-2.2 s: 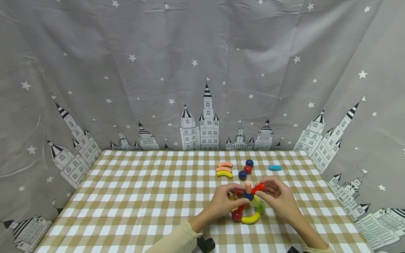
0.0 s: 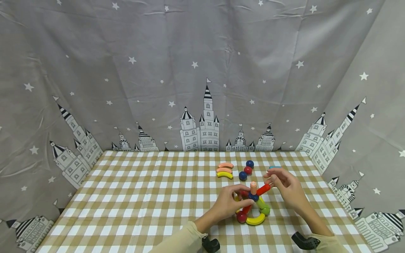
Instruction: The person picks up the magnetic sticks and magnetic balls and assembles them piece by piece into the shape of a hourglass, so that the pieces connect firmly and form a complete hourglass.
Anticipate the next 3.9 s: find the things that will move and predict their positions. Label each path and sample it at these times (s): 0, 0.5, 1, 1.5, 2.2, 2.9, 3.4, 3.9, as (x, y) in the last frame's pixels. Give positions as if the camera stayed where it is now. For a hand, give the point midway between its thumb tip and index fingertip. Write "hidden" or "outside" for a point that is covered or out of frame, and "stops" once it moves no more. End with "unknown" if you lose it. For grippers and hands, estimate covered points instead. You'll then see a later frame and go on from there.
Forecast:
dark blue magnetic ball: (250, 164) (250, 164) (250, 164) (251, 164) (254, 165) (270, 174) (278, 181) (279, 185)
right hand: (260, 173) (248, 165) (244, 162) (242, 163) (246, 165) (261, 174) (269, 180) (271, 184)

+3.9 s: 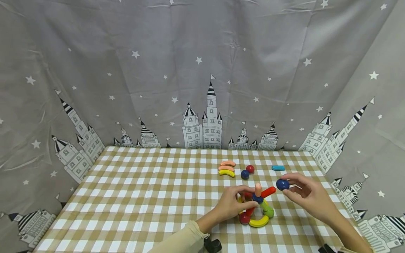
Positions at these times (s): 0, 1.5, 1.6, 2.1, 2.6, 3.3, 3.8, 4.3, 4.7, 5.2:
left hand: (249, 197) (249, 196) (250, 196) (249, 196) (239, 192) (230, 177) (238, 171) (240, 173) stops
right hand: (274, 184) (267, 186) (264, 187) (255, 194) (254, 195) (254, 194) (253, 192) stops

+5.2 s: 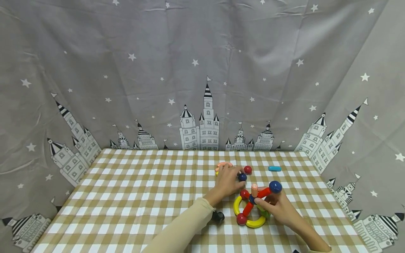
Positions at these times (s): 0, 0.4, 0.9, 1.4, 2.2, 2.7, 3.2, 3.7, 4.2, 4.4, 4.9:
dark blue magnetic ball: (242, 176) (242, 176) (240, 174) (248, 175) (253, 181) stops
left hand: (236, 177) (237, 177) (234, 174) (242, 175) (247, 182) (247, 183) (248, 183) (248, 184) stops

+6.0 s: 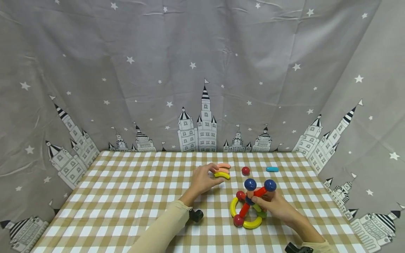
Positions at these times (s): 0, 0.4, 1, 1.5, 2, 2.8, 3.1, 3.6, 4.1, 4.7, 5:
yellow curved magnetic stick: (222, 174) (222, 175) (223, 180) (223, 183) (224, 182) (228, 176) (234, 172) (243, 169) (249, 169) (251, 170) (250, 172)
left hand: (214, 175) (212, 175) (211, 181) (215, 182) (219, 181) (222, 177) (230, 173) (239, 168) (244, 168) (244, 170) (243, 171)

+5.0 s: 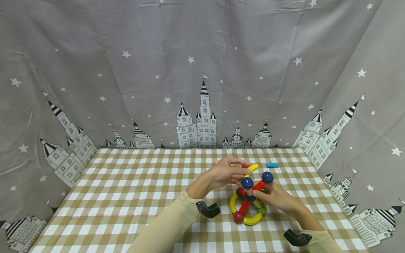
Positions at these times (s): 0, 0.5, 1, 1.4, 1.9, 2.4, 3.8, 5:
dark blue magnetic ball: (267, 177) (267, 178) (266, 175) (264, 173) (263, 173) (264, 173) (244, 169) (238, 171)
dark blue magnetic ball: (247, 183) (247, 183) (247, 183) (246, 186) (245, 186) (246, 184) (235, 192) (228, 210)
yellow curved magnetic stick: (251, 169) (249, 169) (249, 169) (251, 172) (251, 173) (251, 173) (235, 178) (231, 182)
red straight magnetic stick: (259, 186) (259, 186) (258, 186) (257, 184) (257, 184) (257, 185) (247, 183) (244, 183)
peach straight magnetic stick: (249, 193) (250, 192) (249, 192) (249, 193) (249, 193) (249, 193) (245, 194) (238, 202)
left hand: (243, 168) (241, 168) (241, 168) (241, 171) (241, 171) (242, 170) (226, 176) (223, 179)
right hand: (243, 190) (244, 189) (247, 186) (247, 185) (246, 184) (243, 190) (243, 194) (264, 165)

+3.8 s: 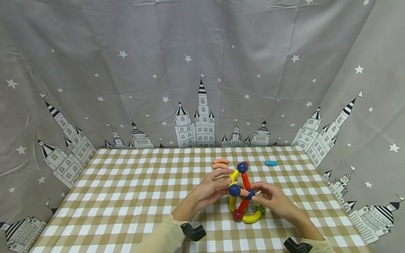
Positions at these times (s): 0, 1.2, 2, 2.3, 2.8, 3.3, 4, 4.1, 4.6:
dark blue magnetic ball: (242, 167) (236, 169) (236, 169) (236, 169) (236, 170) (232, 172) (230, 176) stops
dark blue magnetic ball: (234, 190) (227, 209) hidden hidden hidden (219, 174) stops
yellow curved magnetic stick: (234, 176) (230, 181) (228, 181) (228, 180) (227, 180) (224, 184) (223, 190) stops
peach straight magnetic stick: (244, 193) (237, 201) hidden hidden hidden hidden hidden hidden hidden
left hand: (225, 175) (222, 178) (221, 178) (221, 177) (220, 177) (218, 183) (216, 188) stops
right hand: (242, 192) (262, 164) (265, 166) (263, 168) (253, 170) (229, 170) (213, 176) (212, 179) (213, 180)

